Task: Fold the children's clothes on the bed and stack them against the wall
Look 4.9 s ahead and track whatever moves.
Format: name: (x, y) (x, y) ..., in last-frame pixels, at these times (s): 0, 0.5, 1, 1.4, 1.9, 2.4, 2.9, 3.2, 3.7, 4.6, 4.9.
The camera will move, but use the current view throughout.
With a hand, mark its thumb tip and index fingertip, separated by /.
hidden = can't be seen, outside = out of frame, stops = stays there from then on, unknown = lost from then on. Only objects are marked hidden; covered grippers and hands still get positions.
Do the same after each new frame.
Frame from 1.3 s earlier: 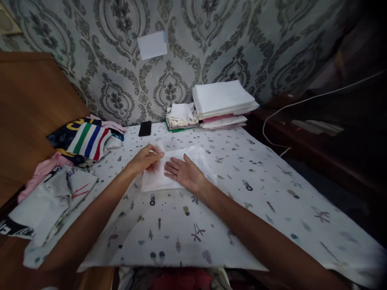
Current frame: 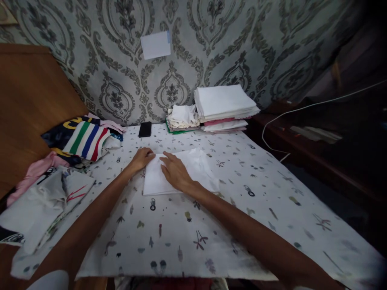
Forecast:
left hand: (154, 154)/(154, 156) (153, 152)/(152, 155) (149, 195)/(147, 191) (141, 194)/(146, 194) (135, 186)/(139, 183) (152, 170)/(155, 169) stops
right hand: (163, 165)/(159, 158) (155, 171)/(161, 159) (154, 171)/(160, 159) (155, 171)/(161, 159) (156, 170)/(156, 162) (147, 203)/(150, 197) (141, 200)/(148, 190) (137, 201)/(146, 192) (135, 200)/(143, 197) (152, 194)/(148, 194) (159, 187)/(157, 187)

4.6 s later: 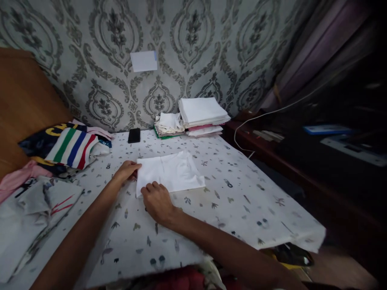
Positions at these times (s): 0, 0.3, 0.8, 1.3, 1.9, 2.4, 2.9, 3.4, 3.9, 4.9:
plain white garment: (168, 172) (174, 170) (189, 173) (186, 172) (190, 170) (185, 173) stops
right hand: (147, 195)/(143, 196) (155, 185)/(153, 186) (204, 173)/(198, 173) (198, 179)/(197, 174) (209, 171)/(204, 168) (183, 158)/(179, 155) stops

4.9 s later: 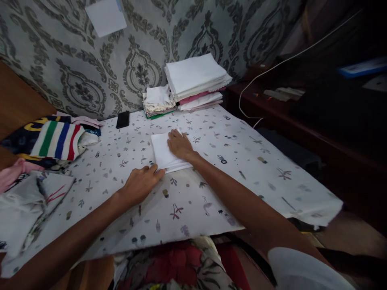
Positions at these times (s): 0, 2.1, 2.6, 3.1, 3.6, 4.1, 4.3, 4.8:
plain white garment: (171, 152) (146, 79) (156, 93) (155, 95) stops
left hand: (151, 176)/(160, 172) (137, 90)/(130, 80) (151, 97)/(150, 95) (158, 101)/(156, 93) (157, 104)/(151, 97) (154, 125)/(149, 115) (139, 143)/(137, 134) (61, 182)/(62, 170)
right hand: (169, 140)/(169, 134) (162, 81)/(161, 75) (164, 98)/(167, 92) (156, 94)/(156, 87) (159, 96)/(163, 89) (157, 100)/(160, 93) (153, 121)/(154, 116) (147, 169)/(142, 161)

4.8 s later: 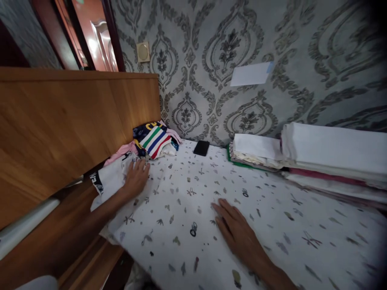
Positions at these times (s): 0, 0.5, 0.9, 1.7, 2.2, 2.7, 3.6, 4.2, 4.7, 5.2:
white T-shirt with black print: (114, 177) (111, 167) (199, 229) (204, 230) (195, 209) (218, 219) (199, 214) (211, 224) (213, 222) (212, 216)
left hand: (145, 173)/(149, 164) (116, 151)/(113, 149) (207, 205)/(205, 202) (215, 221)/(204, 210) (187, 176)/(181, 176) (184, 187)/(183, 182) (168, 189)/(164, 184) (179, 195)/(178, 185) (179, 169)/(178, 169) (193, 180)/(196, 176)
right hand: (217, 219)/(212, 203) (216, 219)/(212, 205) (232, 208)/(212, 208) (210, 242)/(221, 195) (230, 216)/(226, 211) (272, 220)/(279, 240) (260, 227)/(269, 238) (288, 263)/(284, 245) (289, 201)/(283, 201) (253, 205)/(250, 194)

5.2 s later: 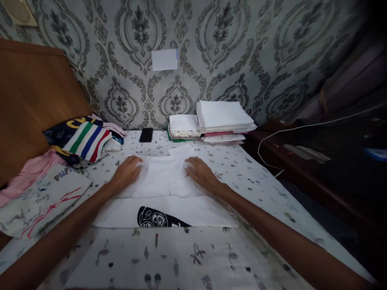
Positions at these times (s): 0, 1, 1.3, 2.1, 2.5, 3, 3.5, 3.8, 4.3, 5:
white T-shirt with black print: (164, 192) (165, 217) (165, 212) (165, 212) (165, 212) (165, 212) (160, 212) (157, 212) (158, 227) (159, 230)
right hand: (188, 169)/(185, 162) outside (169, 182)/(164, 171) (179, 163)/(178, 156) (182, 177)/(180, 167) (194, 283)/(176, 270) unknown

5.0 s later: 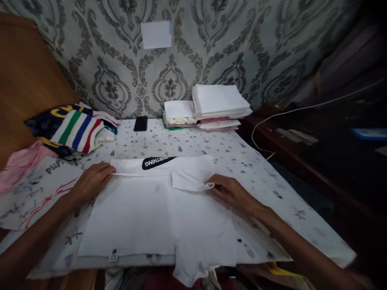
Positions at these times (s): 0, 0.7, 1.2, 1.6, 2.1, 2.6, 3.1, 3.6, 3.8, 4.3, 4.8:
white T-shirt with black print: (158, 213) (163, 211) (158, 209) (161, 188) (159, 184) (161, 187) (160, 167) (158, 167) (158, 168) (161, 168) (165, 167)
left hand: (112, 173)/(115, 175) (137, 171)/(134, 157) (118, 159)/(113, 160) (127, 148)/(126, 142) (125, 171)/(127, 160) (94, 223)/(109, 206) (104, 174)/(104, 176) unknown
right hand: (210, 187)/(207, 190) (189, 162)/(189, 155) (204, 154)/(207, 153) (188, 145)/(188, 137) (194, 179)/(189, 165) (223, 228)/(210, 224) (202, 160)/(205, 165) (210, 170)/(207, 164) (213, 174)/(210, 167) (231, 166)/(225, 163) (226, 169)/(218, 167)

